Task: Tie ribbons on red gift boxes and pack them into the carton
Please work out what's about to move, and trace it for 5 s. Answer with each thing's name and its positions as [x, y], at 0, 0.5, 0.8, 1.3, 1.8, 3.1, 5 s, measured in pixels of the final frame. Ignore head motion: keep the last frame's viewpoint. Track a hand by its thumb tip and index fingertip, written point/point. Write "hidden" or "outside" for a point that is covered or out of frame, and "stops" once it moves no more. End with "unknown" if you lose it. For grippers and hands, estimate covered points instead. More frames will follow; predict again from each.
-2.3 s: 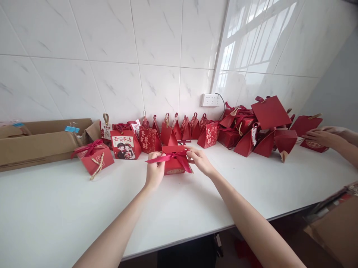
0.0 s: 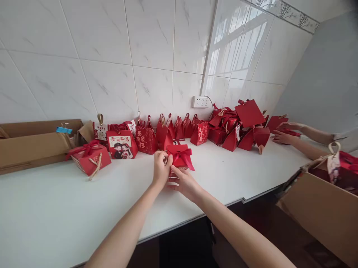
red gift box with ribbon bow and round gold emblem: [179, 160] [178, 159] [178, 160] [179, 167] [205, 178] outside hidden
left hand: [170, 155]/[168, 159] [168, 152]/[167, 157] [169, 153]/[167, 158] [169, 155]/[167, 162] [193, 165]/[189, 170] outside outside
right hand: [170, 165]/[168, 171] [175, 185]/[183, 188] [187, 154]/[196, 157] [190, 154]/[194, 163] [207, 196]/[220, 164] outside unknown

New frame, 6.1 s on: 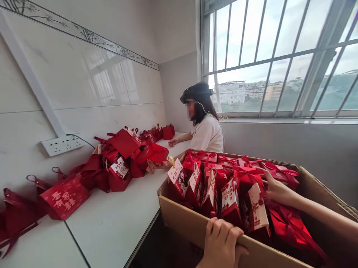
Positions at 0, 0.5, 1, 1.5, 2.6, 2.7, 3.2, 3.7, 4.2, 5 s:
red gift box with ribbon bow and gold cord handle: [157, 154] [157, 154] [154, 156] [131, 163] [52, 246] [52, 248] [42, 248] [70, 252] [96, 258] [97, 250]
left hand: [250, 249]/[242, 234] [252, 247]/[242, 231] outside/[194, 258] [86, 210]/[83, 194] [46, 245]/[52, 208] [47, 246]/[52, 211] [48, 238]/[46, 218] [71, 242]/[72, 220] [87, 245]/[87, 231] [77, 240]/[82, 247]

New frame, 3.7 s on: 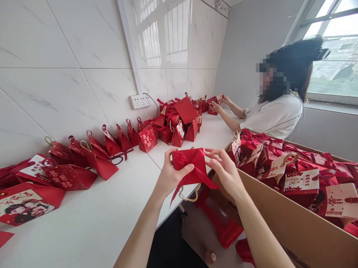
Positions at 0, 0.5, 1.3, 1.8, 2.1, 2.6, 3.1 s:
red gift box with ribbon bow and gold cord handle: [189, 167] [183, 177] stops
left hand: [190, 162]/[177, 151] [179, 168]/[172, 161] [171, 164]/[170, 168] [171, 162]/[169, 168] [175, 163]/[173, 169] [172, 161]/[174, 167] [168, 162]/[171, 167]
right hand: [208, 160]/[207, 161] [188, 165]/[191, 168] [190, 162]/[192, 169] [198, 160]/[199, 165] [194, 162]/[196, 166] [196, 164]/[194, 168] [200, 165]/[196, 169]

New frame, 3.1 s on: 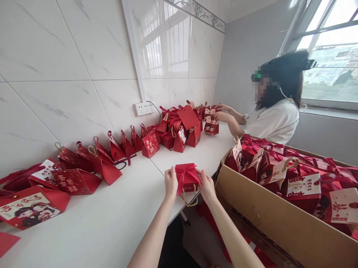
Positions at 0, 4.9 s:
left hand: [171, 166]/[174, 171] outside

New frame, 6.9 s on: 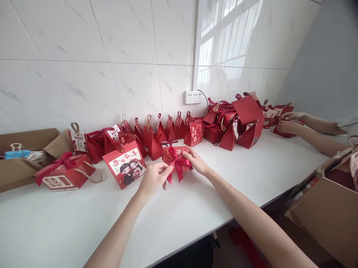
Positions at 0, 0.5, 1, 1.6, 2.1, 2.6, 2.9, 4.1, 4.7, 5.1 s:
red gift box with ribbon bow and gold lettering: [177, 159] [174, 164] [175, 165] [175, 162] [174, 163] [174, 164] [173, 168] [174, 164] [171, 166] [169, 171]
left hand: [174, 166]/[171, 174] [157, 155]/[154, 152] [166, 163]/[166, 165] [168, 162]/[166, 165] [165, 162]/[163, 168] [164, 163]/[163, 167] [161, 161]/[160, 168] [163, 163]/[162, 165] [164, 163]/[164, 169] [162, 163]/[158, 165]
right hand: [182, 151]/[181, 151] [180, 156]/[178, 148] [180, 155]/[181, 147] [182, 163]/[192, 170] [184, 153]/[192, 160] [183, 150]/[188, 159] [183, 152]/[188, 161] [189, 145]/[187, 150] [174, 164]/[170, 165] [176, 175]/[166, 172]

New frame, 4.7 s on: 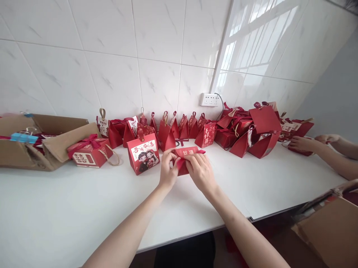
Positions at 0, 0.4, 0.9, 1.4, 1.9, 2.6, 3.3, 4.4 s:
red gift box with ribbon bow and gold lettering: [186, 160] [184, 165] [185, 166] [187, 166] [192, 165] [193, 163] [192, 162] [192, 171]
left hand: [179, 157]/[178, 162] [177, 156]/[173, 157] [190, 162]/[180, 153] [190, 162]/[181, 153] [187, 160]/[182, 161] [185, 161]/[182, 165] [181, 159]/[176, 158] [187, 177]/[186, 178]
right hand: [189, 159]/[185, 159] [191, 169]/[182, 165] [190, 176]/[182, 173] [200, 177]/[194, 167] [204, 158]/[206, 164] [208, 156]/[211, 167] [192, 178]/[203, 148] [195, 183]/[199, 156]

